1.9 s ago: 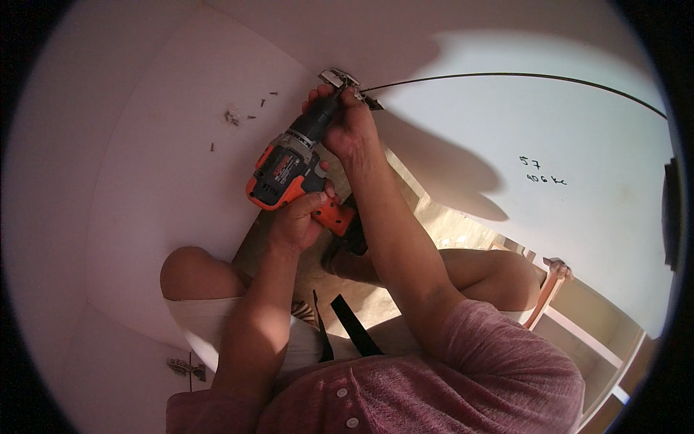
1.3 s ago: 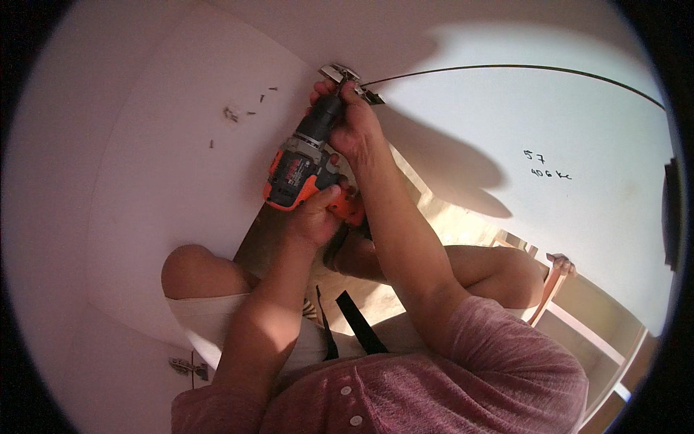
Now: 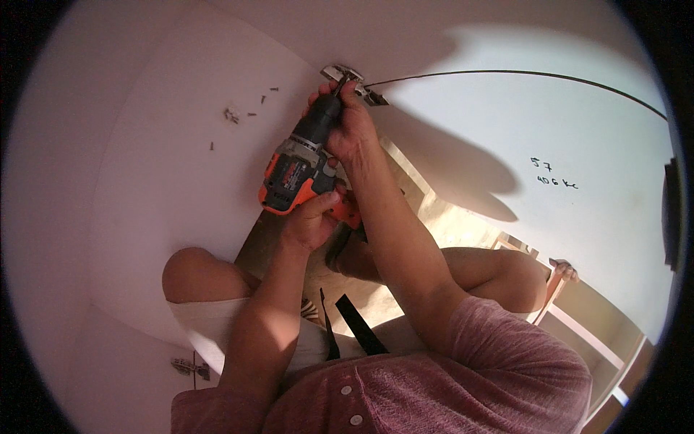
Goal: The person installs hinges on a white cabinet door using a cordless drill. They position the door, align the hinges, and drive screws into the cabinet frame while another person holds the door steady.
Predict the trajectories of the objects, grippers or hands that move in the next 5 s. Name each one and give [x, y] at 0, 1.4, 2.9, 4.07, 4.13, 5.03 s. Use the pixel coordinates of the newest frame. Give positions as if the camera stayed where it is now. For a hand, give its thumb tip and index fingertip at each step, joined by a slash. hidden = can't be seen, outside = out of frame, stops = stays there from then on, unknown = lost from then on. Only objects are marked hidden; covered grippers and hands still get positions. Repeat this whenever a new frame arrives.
orange and black cordless drill: [297, 171] [282, 164] [275, 166] [276, 176] [276, 176] [286, 167]
left hand: [335, 194]/[335, 173] [320, 193]/[317, 171] [311, 199]/[307, 165] [310, 216]/[308, 179] [310, 217]/[308, 179] [321, 197]/[319, 165]
right hand: [354, 79]/[331, 86] [332, 83]/[302, 94] [349, 90]/[325, 87] [356, 89]/[339, 89] [362, 88]/[347, 87] [349, 82]/[333, 82]

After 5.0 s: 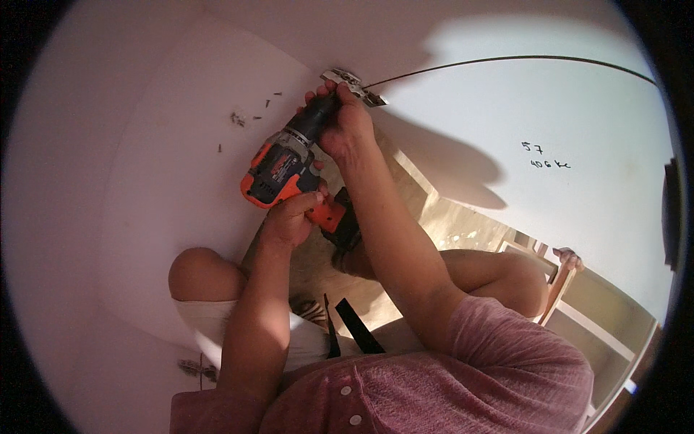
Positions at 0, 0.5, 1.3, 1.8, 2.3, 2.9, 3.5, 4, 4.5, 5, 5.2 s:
orange and black cordless drill: [284, 168] [289, 177] [355, 233] [339, 204] [331, 182] [325, 186] [313, 193] [306, 202] [308, 173] [302, 169] [299, 167]
small metal screw: [278, 93] [278, 93] [278, 93] hidden hidden hidden [295, 134] [303, 119] hidden hidden hidden
left hand: [319, 196]/[317, 165] [321, 204]/[322, 176] [304, 160]/[311, 152] [272, 84]/[266, 73] [275, 79]/[273, 76] [275, 120]/[276, 117] [288, 117]/[292, 118] [305, 104]/[309, 108] [345, 77]/[343, 77] [337, 83]/[335, 78] [334, 84]/[333, 77]
right hand: [343, 84]/[327, 85] [344, 91]/[330, 91] [340, 197]/[357, 167] [300, 193]/[317, 164] [291, 170]/[313, 146] [286, 183]/[306, 140] [337, 197]/[326, 164] [331, 218]/[329, 175] [325, 201]/[340, 164] [319, 198]/[335, 163] [317, 198]/[334, 163]

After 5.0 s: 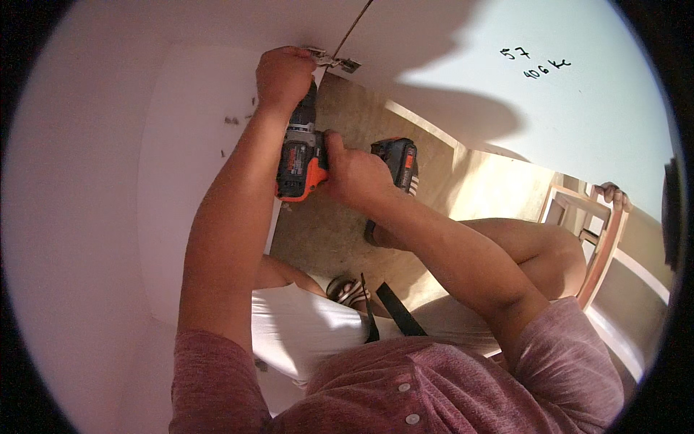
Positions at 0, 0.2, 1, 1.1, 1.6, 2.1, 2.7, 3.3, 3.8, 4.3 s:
orange and black cordless drill: [303, 157] [299, 156] [294, 155] [291, 156] [291, 147] [290, 146] [288, 149] [288, 145] [286, 141] [285, 139]
left hand: [313, 65]/[311, 61] [311, 67]/[309, 61] [310, 64]/[311, 65] [309, 61]/[310, 64] [289, 182]/[263, 135] [284, 164]/[260, 135] [281, 167]/[258, 137] [280, 161]/[259, 132] [278, 156]/[258, 126] [278, 153]/[258, 124]
right hand: [327, 181]/[334, 142] [324, 181]/[332, 143] [315, 181]/[325, 141] [316, 182]/[326, 141] [314, 182]/[326, 141] [307, 179]/[324, 149] [304, 182]/[321, 155] [304, 179]/[321, 152] [302, 176]/[318, 149] [297, 177]/[316, 146]

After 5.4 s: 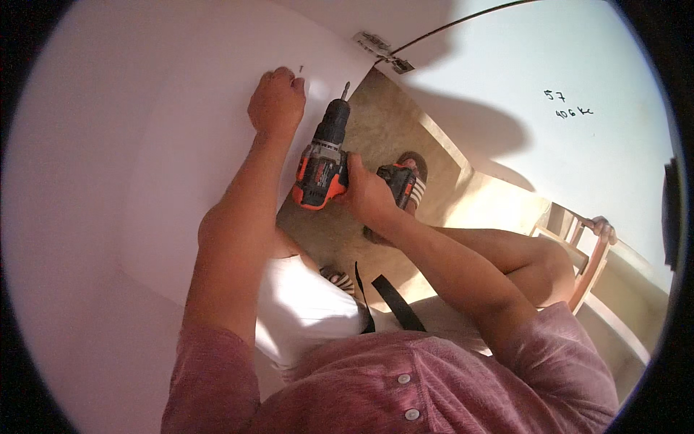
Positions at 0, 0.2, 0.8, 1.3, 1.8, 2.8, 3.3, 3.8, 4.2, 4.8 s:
orange and black cordless drill: [323, 168] [324, 160] [323, 162] [323, 173] [321, 179] [321, 181] [322, 183] [326, 172] [351, 141] [368, 130]
small metal screw: [300, 69] hidden hidden hidden [312, 80] [311, 83] [311, 82] hidden hidden hidden
left hand: [292, 83]/[282, 83] [296, 64]/[289, 60] [294, 74]/[300, 70] [312, 70]/[321, 71] [310, 71]/[316, 76] [313, 72]/[317, 75] [311, 78]/[316, 75] [338, 77]/[335, 72] [364, 52]/[367, 54] [383, 62]/[385, 63]
right hand: [338, 195]/[351, 164] [341, 189]/[353, 156] [345, 185]/[352, 148] [348, 193]/[349, 153] [348, 193]/[345, 159] [346, 196]/[342, 157] [348, 197]/[344, 160] [349, 192]/[350, 155] [362, 166]/[371, 132] [364, 161]/[375, 126]

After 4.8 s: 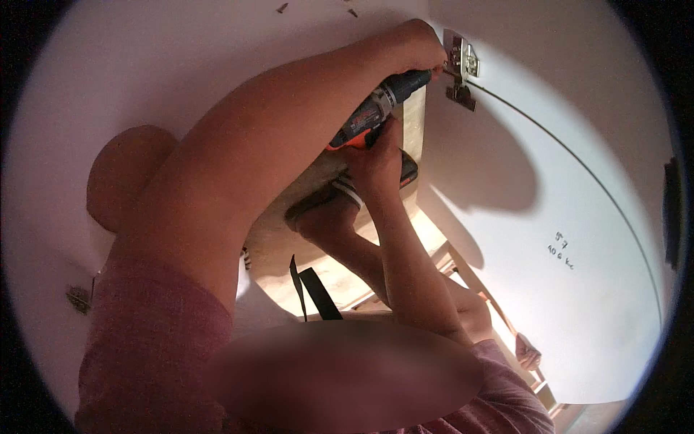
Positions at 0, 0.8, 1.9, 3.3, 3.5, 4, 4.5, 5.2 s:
orange and black cordless drill: [369, 117] [383, 125] [386, 122] [373, 111] [360, 100] [354, 82] [348, 78] [348, 71]
left hand: [437, 71]/[437, 72] [446, 69]/[443, 74] [443, 73]/[443, 75] [438, 64]/[433, 64] [422, 57]/[417, 57] [358, 93]/[327, 71] [354, 90]/[324, 69] [354, 82]/[323, 58]
right hand: [342, 146]/[378, 119] [353, 155]/[390, 126] [353, 151]/[392, 123] [330, 139]/[372, 112] [327, 133]/[368, 108] [318, 119]/[354, 102] [312, 116]/[348, 101] [310, 106]/[344, 92]

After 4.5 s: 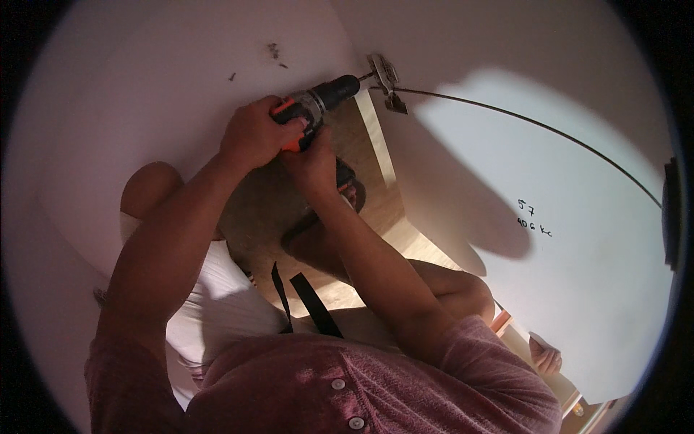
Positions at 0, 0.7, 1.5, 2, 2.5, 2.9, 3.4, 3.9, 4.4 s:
orange and black cordless drill: [303, 115] [301, 109] [303, 104] [303, 101] [265, 162] [266, 239] [254, 259] [267, 269] [270, 260]
small metal screw: [232, 77] [232, 77] [232, 77] [232, 77] [259, 77] [304, 79] [447, 111] [530, 166] [557, 233]
left hand: [302, 122]/[282, 111] [300, 116]/[280, 103] [303, 110]/[284, 94] [304, 106]/[284, 94] [241, 62]/[229, 57] [291, 41]/[299, 52] [367, 24]/[371, 58] [426, 27]/[416, 60] [499, 67]/[481, 90]
right hand: [281, 150]/[311, 134] [278, 142]/[305, 127] [283, 137]/[304, 121] [280, 136]/[309, 122] [270, 201]/[295, 172] [292, 269]/[318, 215] [285, 274]/[311, 222] [300, 272]/[330, 244] [302, 265]/[340, 233]

